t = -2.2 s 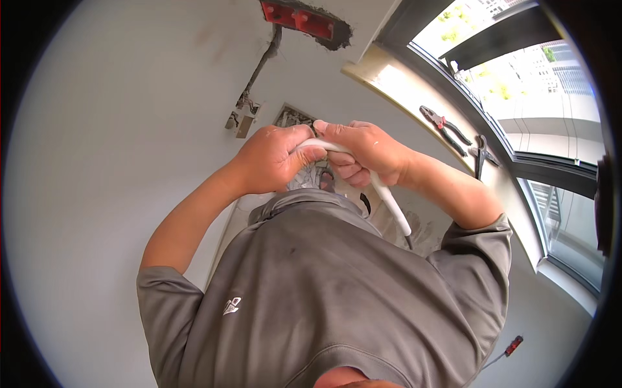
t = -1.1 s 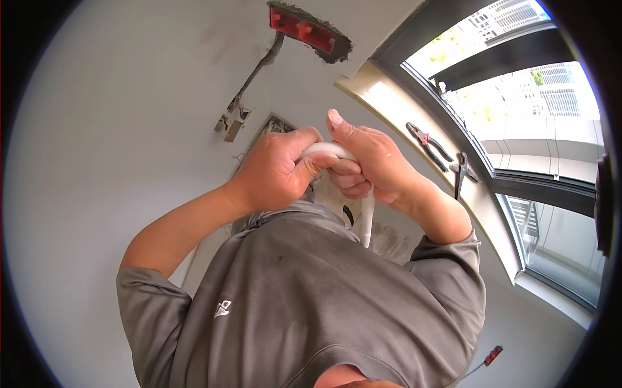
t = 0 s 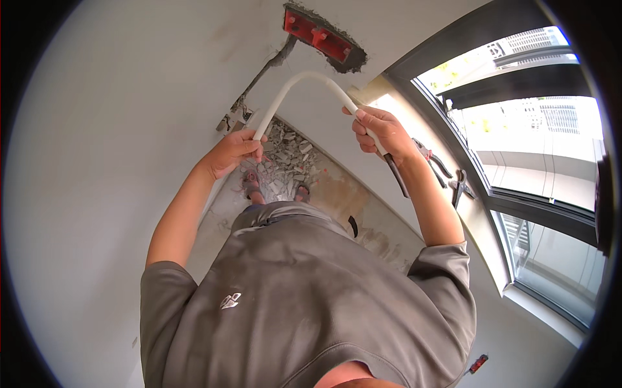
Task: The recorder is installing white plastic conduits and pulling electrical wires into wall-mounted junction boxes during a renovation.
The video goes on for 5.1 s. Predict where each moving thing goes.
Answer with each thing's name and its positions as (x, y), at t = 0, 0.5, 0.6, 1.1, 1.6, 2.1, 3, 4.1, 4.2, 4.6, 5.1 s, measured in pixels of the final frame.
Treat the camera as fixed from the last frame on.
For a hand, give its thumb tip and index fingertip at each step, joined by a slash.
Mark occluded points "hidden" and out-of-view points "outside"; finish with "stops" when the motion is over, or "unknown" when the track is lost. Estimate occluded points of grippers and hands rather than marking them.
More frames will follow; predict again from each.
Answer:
bent white plastic conduit with bending spring inside: (307, 75) (269, 74) (277, 73) (267, 73) (261, 78) (260, 80) (306, 91) (272, 78) (271, 80) (275, 78) (299, 102)
left hand: (258, 142)/(266, 140) (242, 117)/(245, 117) (249, 111)/(252, 112) (245, 104)/(248, 103) (243, 100)/(244, 101) (245, 98)/(245, 99) (256, 115)/(258, 113) (286, 42)/(288, 40) (284, 45)/(288, 44) (278, 46)/(285, 46) (232, 117)/(241, 125)
right hand: (357, 113)/(344, 117) (302, 80)/(305, 85) (303, 78)/(306, 82) (289, 77)/(290, 83) (286, 62)/(286, 67) (289, 57)/(290, 61) (352, 161)/(346, 162) (256, 123)/(255, 128) (256, 122)/(254, 126) (259, 120)/(255, 123) (317, 154)/(315, 160)

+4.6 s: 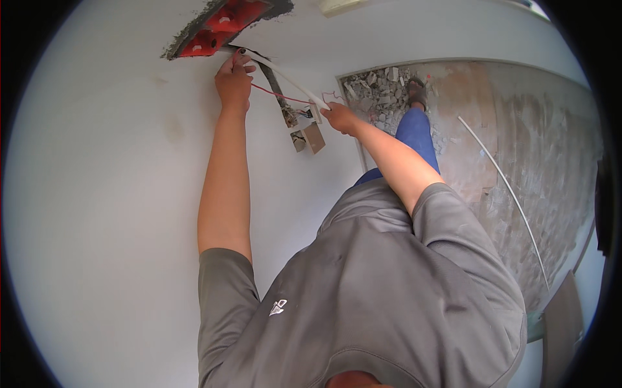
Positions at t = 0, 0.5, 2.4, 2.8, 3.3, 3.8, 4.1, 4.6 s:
bent white plastic conduit with bending spring inside: (280, 72) (320, 63) (274, 81) (277, 84) (270, 85) (263, 66) (263, 67) (373, 63)
left hand: (239, 61)/(244, 52) (297, 129)/(312, 126) (295, 108)/(297, 105) (294, 114)/(298, 108) (290, 115)/(294, 110) (292, 114)/(299, 110) (304, 112)/(307, 108) (351, 123)/(350, 119)
right hand: (319, 107)/(322, 111) (385, 91)/(392, 97) (265, 57)/(272, 59) (253, 50)/(252, 52) (246, 54)/(248, 59) (294, 76)/(296, 83) (294, 95)/(290, 101) (501, 187)/(486, 176)

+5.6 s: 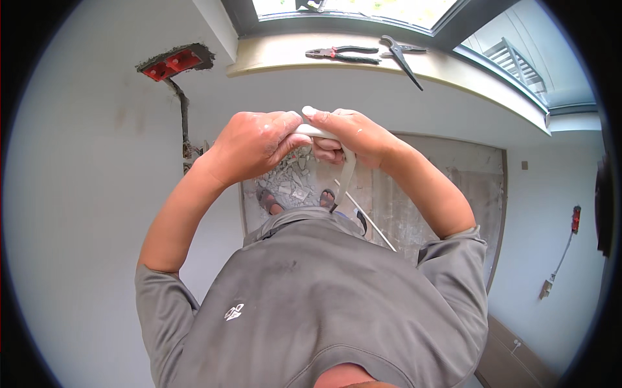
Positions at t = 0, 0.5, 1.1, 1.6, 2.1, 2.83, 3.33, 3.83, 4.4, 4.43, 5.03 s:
bent white plastic conduit with bending spring inside: (316, 132) (375, 139) (388, 139) (397, 142) (425, 145) (387, 78) (402, 89) (441, 167) (418, 128) (419, 128) (446, 188)
left hand: (302, 139)/(296, 125) (366, 145)/(347, 133) (382, 146)/(371, 134) (388, 148)/(378, 143) (420, 152)/(404, 153) (352, 59)/(357, 93) (372, 73)/(405, 103) (426, 144)/(425, 177) (405, 122)/(409, 146) (403, 120)/(408, 146) (430, 174)/(418, 206)
right hand: (307, 111)/(338, 143) (376, 120)/(399, 157) (391, 109)/(410, 154) (401, 113)/(417, 164) (441, 105)/(445, 165) (408, 108)/(394, 100) (469, 65)/(452, 30) (495, 101)/(504, 111) (482, 84)/(472, 50) (477, 86)/(467, 52) (493, 135)/(498, 153)

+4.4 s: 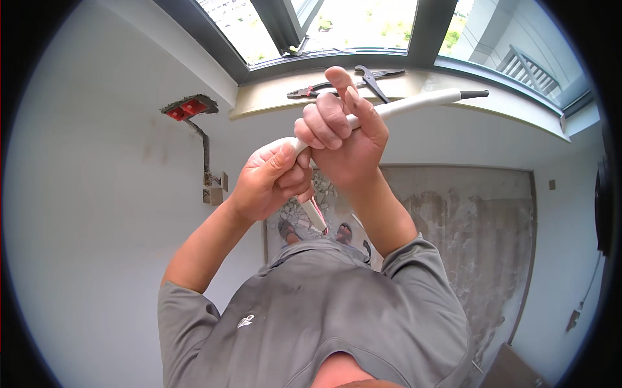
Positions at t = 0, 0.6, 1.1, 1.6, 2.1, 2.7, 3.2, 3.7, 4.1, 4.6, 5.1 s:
bent white plastic conduit with bending spring inside: (297, 145) (307, 191) (289, 147) (281, 160) (281, 155) (261, 153) (260, 128) (239, 150) (213, 141) (210, 142) (205, 143)
left hand: (283, 142)/(304, 163) (301, 181)/(307, 214) (281, 154)/(278, 143) (272, 162)/(275, 154) (278, 159)/(281, 167) (260, 161)/(257, 164) (241, 194)/(247, 189) (221, 190)/(229, 189) (217, 179)/(221, 176) (215, 182)/(218, 177) (222, 184)/(224, 182)
right hand: (365, 85)/(338, 58) (358, 128)/(341, 142) (305, 153)/(303, 140) (261, 146)/(294, 171) (273, 132)/(297, 164) (246, 130)/(272, 161) (276, 133)/(273, 140) (256, 153)/(256, 154) (220, 140)/(225, 135) (205, 133)/(208, 135) (204, 150)/(207, 142)

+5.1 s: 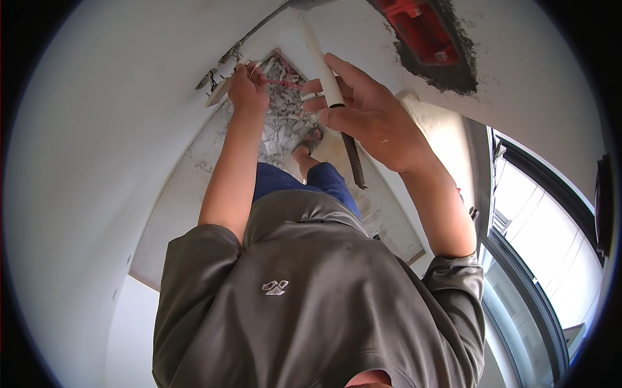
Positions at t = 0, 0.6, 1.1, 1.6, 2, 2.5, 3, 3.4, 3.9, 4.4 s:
bent white plastic conduit with bending spring inside: (297, 16) (291, 12) (296, 17) (299, 13) (282, 9) (251, 34) (254, 34) (251, 35) (262, 19) outside
left hand: (238, 66)/(244, 64) (240, 74)/(245, 73) (251, 81)/(254, 80) (252, 71)/(256, 72) (249, 58)/(253, 58) (235, 49)/(242, 44) (244, 47)/(240, 43) (244, 47)/(243, 45) (234, 46)/(235, 46) (297, 29)/(304, 22)
right hand: (329, 111)/(328, 62) (374, 72)/(348, 52) (395, 67)/(370, 47) (372, 65)/(352, 56) (389, 29)/(370, 18) (342, 22)/(335, 22) (333, 18)/(336, 11) (332, 6)/(311, 13) (323, 0)/(305, 11) (336, 7)/(323, 13)

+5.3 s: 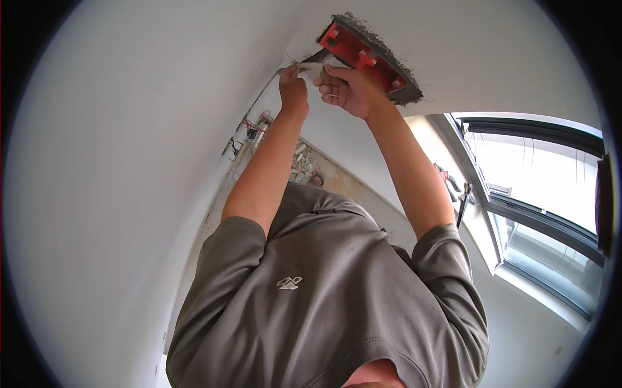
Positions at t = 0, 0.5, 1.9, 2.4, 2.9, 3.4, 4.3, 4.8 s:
bent white plastic conduit with bending spring inside: (296, 67) (297, 67) (294, 65) (294, 66) (295, 67) (304, 85) (337, 111) (340, 116)
left hand: (301, 81)/(296, 66) (303, 81)/(298, 65) (294, 78)/(292, 65) (294, 71)/(292, 65) (295, 72)/(295, 64) (299, 84)/(314, 88) (368, 117)/(378, 118) (362, 115)/(374, 117)
right hand: (330, 71)/(324, 74) (340, 73)/(322, 72) (315, 86)/(313, 76) (315, 76)/(312, 62) (312, 83)/(317, 70) (348, 117)/(345, 135) (363, 187)/(365, 197) (372, 199)/(366, 213)

